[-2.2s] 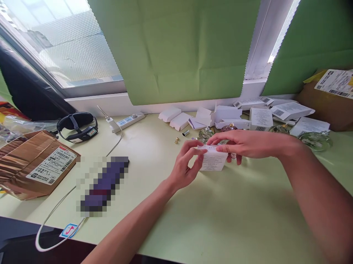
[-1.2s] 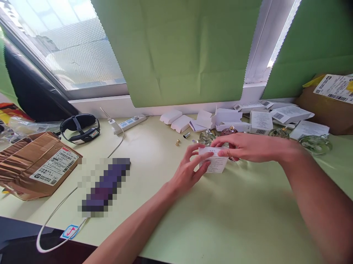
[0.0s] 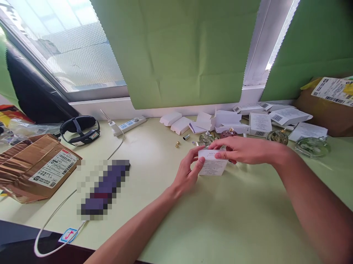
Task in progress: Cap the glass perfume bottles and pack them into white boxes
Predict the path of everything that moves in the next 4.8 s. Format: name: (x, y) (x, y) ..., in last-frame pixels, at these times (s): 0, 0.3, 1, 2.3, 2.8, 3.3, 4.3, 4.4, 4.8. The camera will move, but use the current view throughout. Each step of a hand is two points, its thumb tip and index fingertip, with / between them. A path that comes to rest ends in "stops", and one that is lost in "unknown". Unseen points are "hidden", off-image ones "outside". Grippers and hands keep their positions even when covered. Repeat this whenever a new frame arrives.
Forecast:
small white box with printed text: (213, 162) (212, 162) (213, 163) (153, 136) (157, 132) (156, 135) stops
white box with orange flower picture: (260, 124) (260, 124) (260, 124) hidden (268, 110) (204, 185) (211, 173) stops
left hand: (203, 158)/(205, 147) (203, 158)/(205, 148) (205, 166)/(216, 158) (153, 140)/(141, 130) (155, 137)/(147, 128) (187, 148)/(201, 160) (186, 154)/(200, 159) (191, 160)/(201, 160) (194, 164)/(201, 161)

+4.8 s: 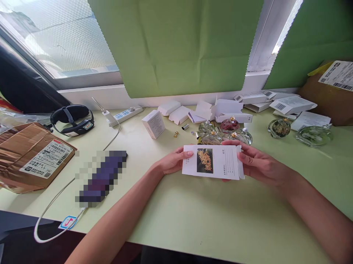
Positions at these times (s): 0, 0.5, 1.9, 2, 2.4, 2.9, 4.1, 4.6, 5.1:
white box with orange flower picture: (212, 161) (212, 161) (212, 163) (211, 162) (211, 161) (209, 168) (204, 169) stops
left hand: (193, 153)/(200, 150) (194, 153)/(202, 150) (194, 154)/(204, 148) (194, 154)/(204, 148) (193, 151)/(202, 147) (197, 146)/(205, 149) (154, 150)/(153, 134) (123, 160)/(120, 142) unknown
right hand: (237, 153)/(224, 143) (238, 154)/(225, 143) (237, 162)/(223, 145) (237, 164)/(224, 145) (235, 164)/(222, 143) (230, 183)/(210, 148) (217, 181)/(207, 146) stops

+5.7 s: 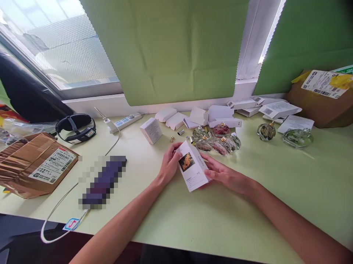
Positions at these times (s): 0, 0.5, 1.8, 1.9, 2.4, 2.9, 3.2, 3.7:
white box with orange flower picture: (192, 166) (190, 175) (190, 170) (186, 168) (162, 153) (164, 153) (165, 151) (170, 144)
left hand: (181, 153)/(184, 145) (185, 157)/(178, 154) (199, 185)/(208, 177) (193, 181)/(205, 175) (174, 152)/(178, 149) (171, 152)/(169, 144) (173, 152)/(169, 140) (179, 151)/(170, 132)
right hand: (204, 172)/(195, 154) (201, 175)/(196, 158) (206, 162)/(203, 148) (206, 162)/(203, 148) (206, 162)/(200, 151) (207, 163)/(202, 156) (215, 162)/(208, 160) (239, 129)/(236, 121)

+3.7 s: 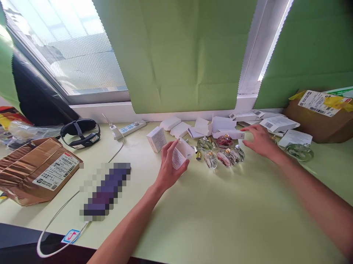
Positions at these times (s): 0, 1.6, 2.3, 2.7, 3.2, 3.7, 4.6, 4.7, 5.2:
white box with orange flower picture: (181, 154) (185, 170) (182, 189) (188, 194) (188, 194) (188, 194) (191, 187) (193, 185) (204, 182)
plain white folded cardboard insert: (223, 124) hidden (202, 171) (207, 174) (214, 173) (214, 173) (227, 151) (225, 152) (225, 148)
left hand: (187, 160)/(179, 141) (189, 160)/(185, 149) (178, 154)/(193, 160) (192, 167)/(201, 160) (205, 186)/(203, 157) (209, 201)/(208, 160) (193, 174)/(188, 172) (194, 173)/(191, 171) (203, 181)/(195, 163)

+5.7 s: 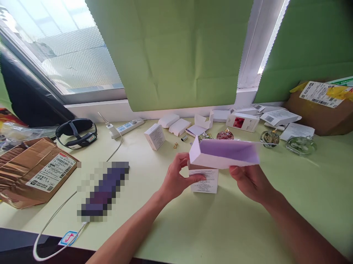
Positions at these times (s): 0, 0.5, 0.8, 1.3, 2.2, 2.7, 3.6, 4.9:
white box with orange flower picture: (204, 179) (207, 181) (207, 181) (206, 177) (204, 175) (205, 164) (206, 168) (196, 170)
plain white folded cardboard insert: (224, 154) (219, 151) (211, 151) (207, 152) (206, 153) (207, 161) (207, 165) (196, 172)
left hand: (205, 179)/(193, 159) (206, 179)/(194, 160) (205, 178)/(195, 157) (202, 174)/(194, 155) (198, 170)/(194, 153) (194, 171)/(190, 155) (198, 180)/(189, 163) (185, 175)/(187, 158)
right hand: (225, 168)/(215, 151) (226, 162)/(219, 152) (220, 161)/(217, 153) (216, 160)/(214, 154) (214, 162)/(212, 154) (214, 170)/(207, 159) (214, 171)/(209, 146) (196, 178)/(194, 166)

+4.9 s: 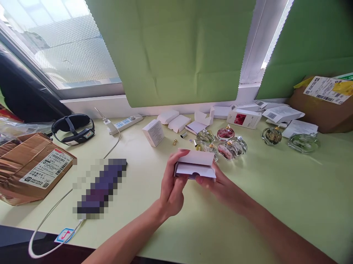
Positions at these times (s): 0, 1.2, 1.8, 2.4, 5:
white box with orange flower picture: (196, 167) (197, 162) (200, 164) (200, 163) (195, 178)
plain white folded cardboard insert: (195, 169) (198, 162) hidden hidden (201, 179)
left hand: (184, 172)/(187, 155) (192, 174)/(180, 150) (195, 170)/(187, 144) (194, 167)/(190, 146) (187, 177)/(196, 177)
right hand: (196, 175)/(193, 163) (203, 170)/(196, 158) (204, 168)/(201, 154) (203, 168)/(201, 155) (193, 186)/(188, 178)

